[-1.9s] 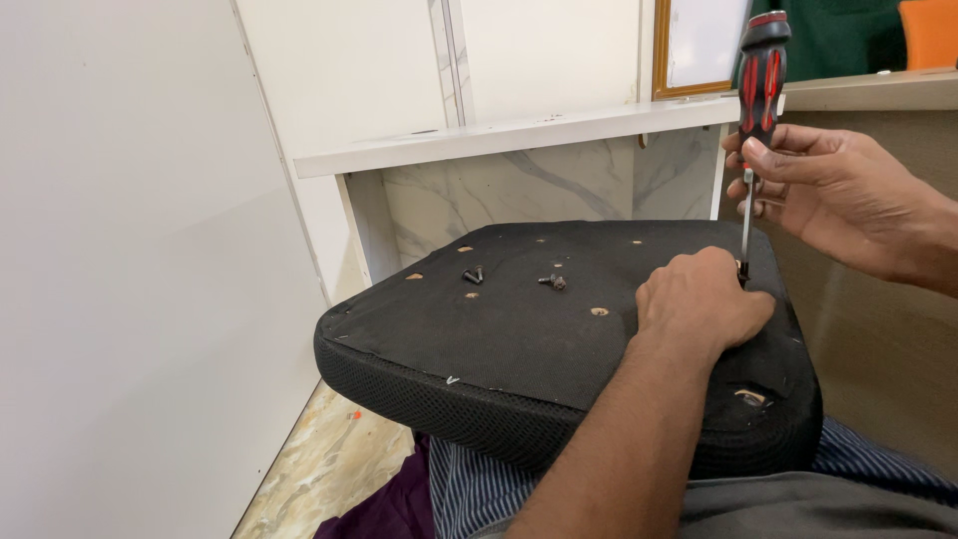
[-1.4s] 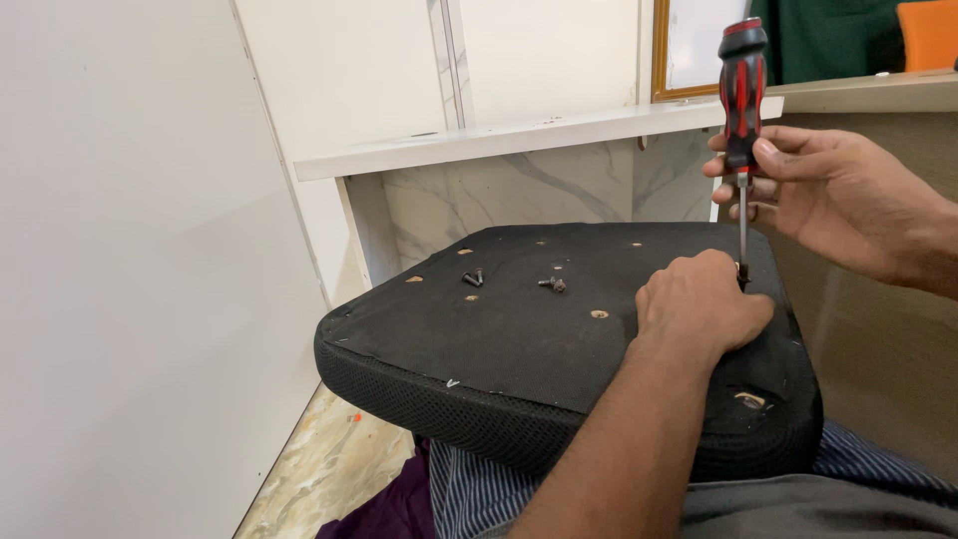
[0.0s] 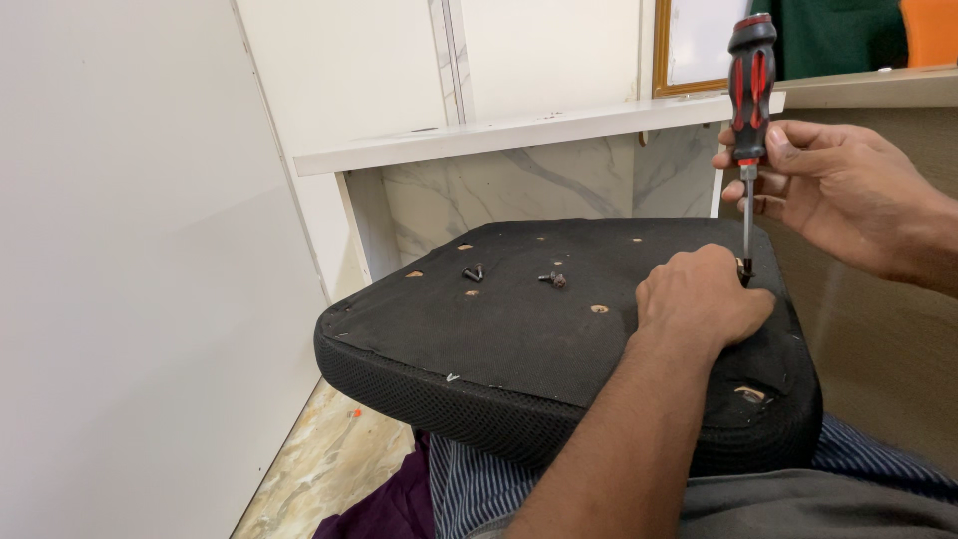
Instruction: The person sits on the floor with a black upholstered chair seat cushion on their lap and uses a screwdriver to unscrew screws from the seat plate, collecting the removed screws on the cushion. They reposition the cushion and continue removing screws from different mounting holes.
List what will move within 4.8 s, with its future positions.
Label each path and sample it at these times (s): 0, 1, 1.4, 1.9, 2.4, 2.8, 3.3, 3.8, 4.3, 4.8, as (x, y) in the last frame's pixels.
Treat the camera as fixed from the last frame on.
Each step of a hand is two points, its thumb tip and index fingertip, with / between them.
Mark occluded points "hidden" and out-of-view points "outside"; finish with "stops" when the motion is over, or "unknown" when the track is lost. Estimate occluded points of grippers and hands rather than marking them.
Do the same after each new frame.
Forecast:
red and black screwdriver: (748, 136) (758, 136) (762, 136) (760, 135) (768, 135) (751, 133) stops
left hand: (759, 305)/(731, 292) (760, 299)/(732, 290) (738, 306)/(739, 283) (739, 304)/(739, 284) (737, 301)/(738, 277) (744, 301)/(718, 288) stops
right hand: (773, 132)/(726, 145) (766, 136)/(727, 140) (770, 137)/(734, 141) (771, 136)/(729, 139) (760, 139)/(732, 138) (749, 137)/(723, 150) (754, 138)/(725, 144) (757, 137)/(722, 143) (754, 137)/(722, 141) (762, 121)/(721, 139)

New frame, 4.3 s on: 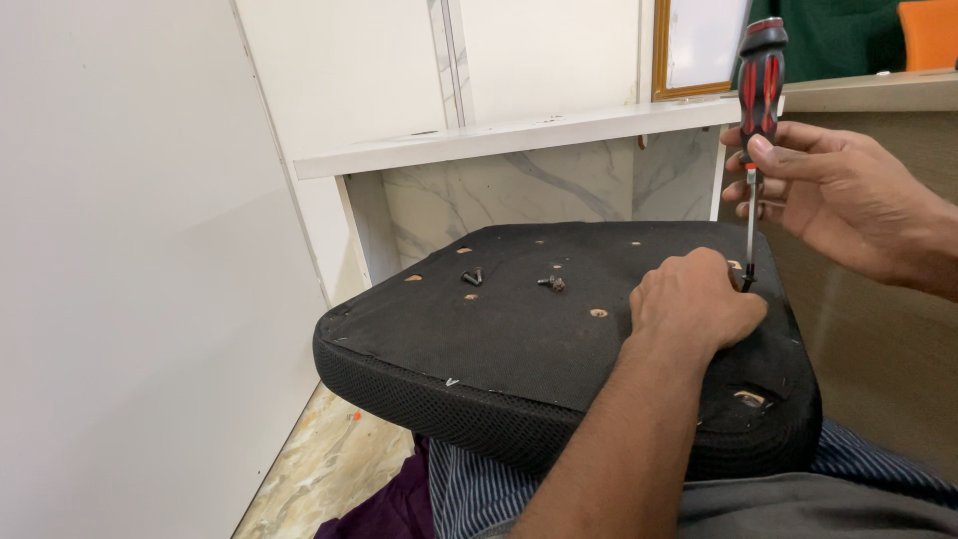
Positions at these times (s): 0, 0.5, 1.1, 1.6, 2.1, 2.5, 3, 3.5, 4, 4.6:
right hand: (754, 141)/(722, 145) (761, 125)/(720, 143) (764, 128)/(732, 139) (774, 126)/(728, 137) (759, 142)/(725, 148) (754, 138)/(720, 143) (765, 131)/(726, 137) (776, 125)/(730, 140) (775, 132)/(728, 144) (771, 134)/(729, 147)

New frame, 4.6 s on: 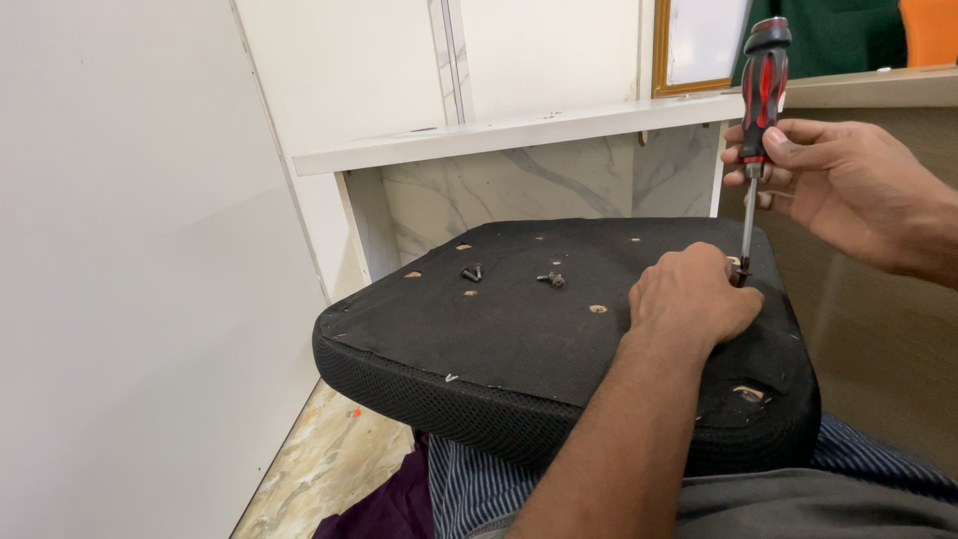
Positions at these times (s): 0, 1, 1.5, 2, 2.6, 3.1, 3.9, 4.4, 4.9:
red and black screwdriver: (756, 136) (745, 135) (739, 135) (745, 134) (766, 135) (797, 129) (769, 218) (764, 223) (761, 205)
left hand: (747, 302)/(726, 294) (747, 304)/(723, 292) (745, 303)/(728, 293) (745, 303)/(721, 289) (760, 287)/(719, 284) (773, 269)/(738, 287) (679, 283)/(664, 273) (681, 279)/(655, 272) (713, 262)/(723, 270)
right hand: (772, 130)/(730, 143) (763, 134)/(725, 144) (759, 135)/(718, 152) (754, 140)/(732, 157) (767, 123)/(732, 131) (821, 103)/(779, 113) (773, 188)/(757, 203) (764, 193)/(749, 203) (754, 158)/(750, 177)

